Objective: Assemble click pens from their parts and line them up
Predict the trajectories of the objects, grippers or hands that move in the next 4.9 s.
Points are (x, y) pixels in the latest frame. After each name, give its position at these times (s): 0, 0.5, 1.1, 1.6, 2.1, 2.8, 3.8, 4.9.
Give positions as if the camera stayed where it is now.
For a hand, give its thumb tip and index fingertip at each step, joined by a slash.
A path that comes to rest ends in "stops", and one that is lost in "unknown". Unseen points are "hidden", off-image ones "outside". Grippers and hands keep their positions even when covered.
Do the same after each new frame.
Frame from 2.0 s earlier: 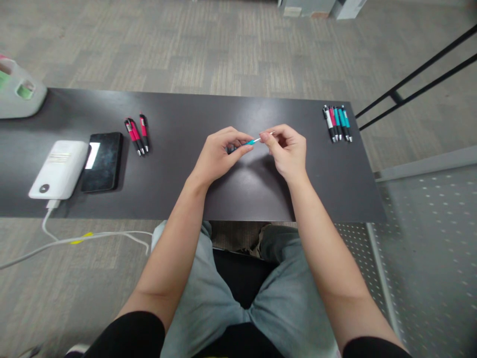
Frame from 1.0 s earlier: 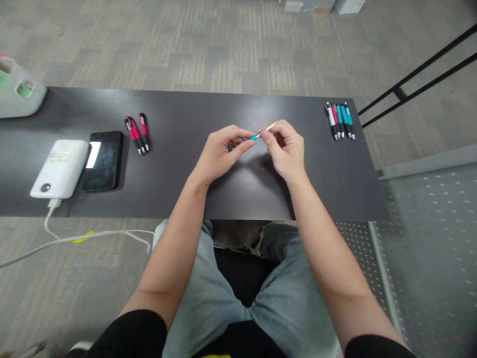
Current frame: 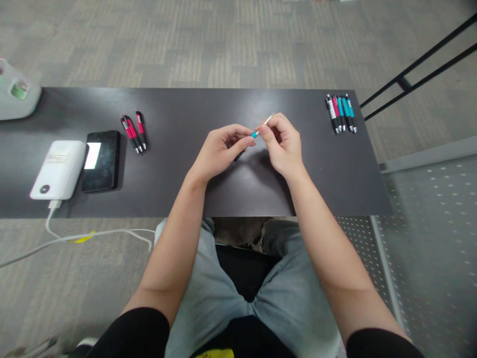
teal click pen barrel: (247, 145) (246, 144) (247, 143) (247, 143) (247, 141) (247, 141) (218, 131) (230, 143)
white ink refill: (265, 123) (263, 124) (264, 124) (266, 125) (267, 126) (266, 126) (221, 103) (248, 129)
small metal spring: hidden hidden hidden hidden hidden hidden (234, 140) (261, 117)
left hand: (265, 141)/(250, 141) (266, 143)/(249, 141) (266, 141)/(250, 139) (266, 144)/(249, 141) (267, 143)/(249, 140) (266, 144)/(249, 140) (231, 120)/(217, 123) (242, 146)/(239, 139)
right hand: (250, 122)/(260, 135) (248, 125)/(261, 135) (250, 125)/(259, 136) (255, 126)/(259, 137) (260, 129)/(256, 134) (255, 126)/(254, 134) (241, 149)/(238, 143) (256, 112)/(256, 111)

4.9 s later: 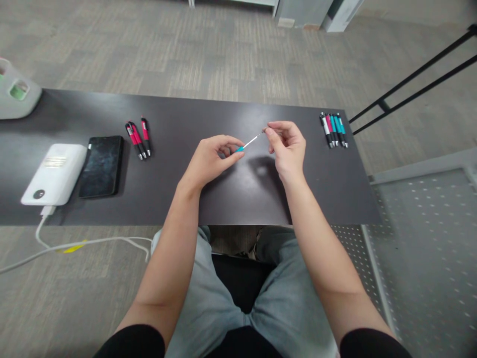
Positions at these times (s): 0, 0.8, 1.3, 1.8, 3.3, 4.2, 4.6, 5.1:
teal click pen barrel: (234, 153) (234, 154) (236, 155) (219, 143) (223, 147) (229, 151) stops
white ink refill: (252, 140) (251, 141) (249, 143) (221, 115) (230, 124) (246, 139) (245, 141) (245, 143)
small metal spring: (264, 130) (259, 134) (253, 137) (221, 109) (231, 119) (251, 135) (249, 139) (248, 140)
black pen grip section: (232, 151) (232, 151) (232, 151) (232, 151) (251, 137) (267, 127) (262, 129) (261, 132)
left hand: (245, 156)/(242, 149) (247, 155)/(242, 150) (249, 155)/(244, 150) (229, 134)/(218, 130) (231, 144)/(221, 139) (240, 151)/(236, 148) stops
right hand: (260, 125)/(259, 124) (256, 127)/(259, 124) (243, 135)/(254, 124) (236, 157)/(232, 144) (242, 136)/(258, 145) (272, 119)/(266, 117) (268, 123)/(263, 119) (266, 129)/(260, 122)

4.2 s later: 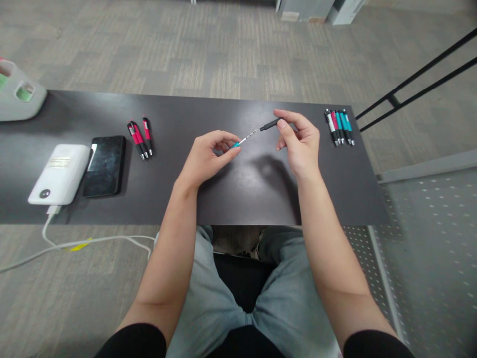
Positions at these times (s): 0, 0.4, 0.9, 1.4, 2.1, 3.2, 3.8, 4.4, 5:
black pen grip section: (269, 125) (264, 127) (263, 130) (263, 131) (262, 132) (249, 146) stops
right hand: (274, 116)/(269, 115) (270, 121)/(265, 117) (269, 128)/(263, 120) (269, 129)/(262, 121) (268, 131)/(262, 123) (248, 140)/(262, 145) (248, 141)/(264, 153) (248, 140)/(261, 152) (248, 139)/(260, 154)

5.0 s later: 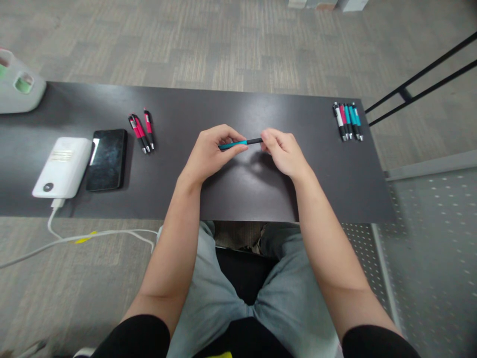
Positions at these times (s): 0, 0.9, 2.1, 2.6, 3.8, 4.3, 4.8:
teal click pen barrel: (234, 145) (234, 143) (217, 128) (235, 141) (240, 143) stops
black pen grip section: (255, 141) (253, 139) (236, 120) (256, 139) (262, 140) stops
silver pen tip cone: hidden hidden (242, 146) (271, 138) stops
left hand: (251, 147)/(239, 147) (244, 142)/(240, 147) (227, 129)/(222, 128) (249, 143)/(241, 143) (253, 141)/(244, 144) stops
right hand: (252, 132)/(265, 149) (247, 131)/(267, 145) (238, 144)/(241, 146) (264, 139)/(271, 138) (261, 130)/(272, 146) (260, 127)/(273, 144) (261, 126)/(273, 143)

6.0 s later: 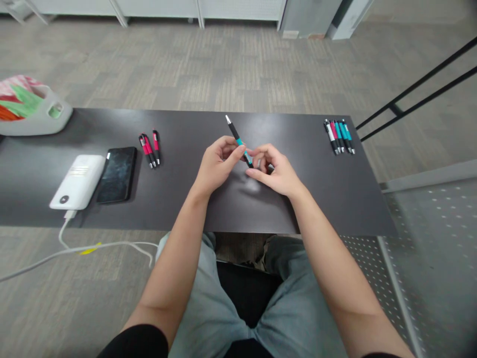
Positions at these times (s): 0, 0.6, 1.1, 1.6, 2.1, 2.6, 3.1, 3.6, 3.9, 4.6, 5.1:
teal click pen barrel: (243, 149) (261, 142) (269, 146) (276, 147) (283, 146) (356, 119) (326, 134) stops
black pen grip section: (234, 131) (241, 145) (253, 159) (263, 161) (270, 160) (306, 151) (329, 146) stops
silver pen tip cone: (228, 119) hidden hidden (256, 170) (264, 169) (304, 159) (330, 152) stops
pink click pen: (157, 147) (157, 147) (157, 147) (157, 147) (157, 147) (157, 147) (157, 147) (157, 147) (157, 147) (164, 148) (215, 88)
silver pen tip cone: (159, 162) (159, 162) (159, 162) (159, 162) (159, 162) (159, 162) (159, 162) (159, 162) (159, 162) (169, 161) (196, 116)
left hand: (253, 145)/(240, 149) (247, 142)/(235, 146) (259, 162)/(249, 161) (249, 148)/(242, 157) (238, 154)/(238, 158) (242, 158)/(240, 162) (242, 158)/(241, 161) stops
right hand: (239, 176)/(252, 157) (269, 137)/(267, 135) (278, 132)/(278, 128) (285, 130)/(284, 126) (285, 123)/(285, 118) (342, 117)/(344, 115) (319, 129)/(321, 119) (328, 126)/(326, 119) (309, 130)/(306, 130) (163, 144)/(160, 131) (206, 92)/(228, 69)

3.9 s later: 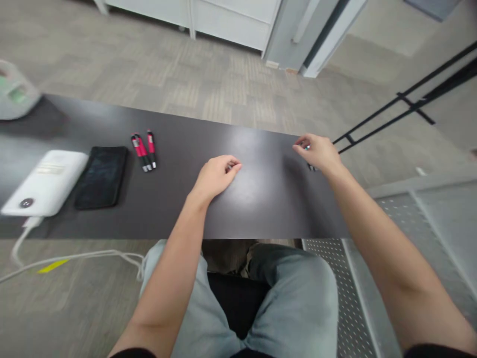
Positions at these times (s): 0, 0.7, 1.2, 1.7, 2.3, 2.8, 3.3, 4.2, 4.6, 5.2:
pink click pen: (151, 148) (157, 152) (226, 104) (257, 162) (266, 168) (261, 162) (260, 160) (266, 163) (262, 164) (253, 164)
silver pen tip cone: (154, 165) (162, 165) (204, 126) (241, 159) (259, 154) (248, 151) (244, 152) (233, 148) (221, 164) hidden
right hand: (293, 148)/(291, 148) (155, 147)/(152, 133) (214, 105)/(234, 88) (251, 163)/(266, 162) (258, 165)/(249, 180) (249, 162)/(248, 169) (250, 162)/(251, 163) (254, 161)/(253, 162) (252, 163)/(252, 168) (248, 154)/(240, 174)

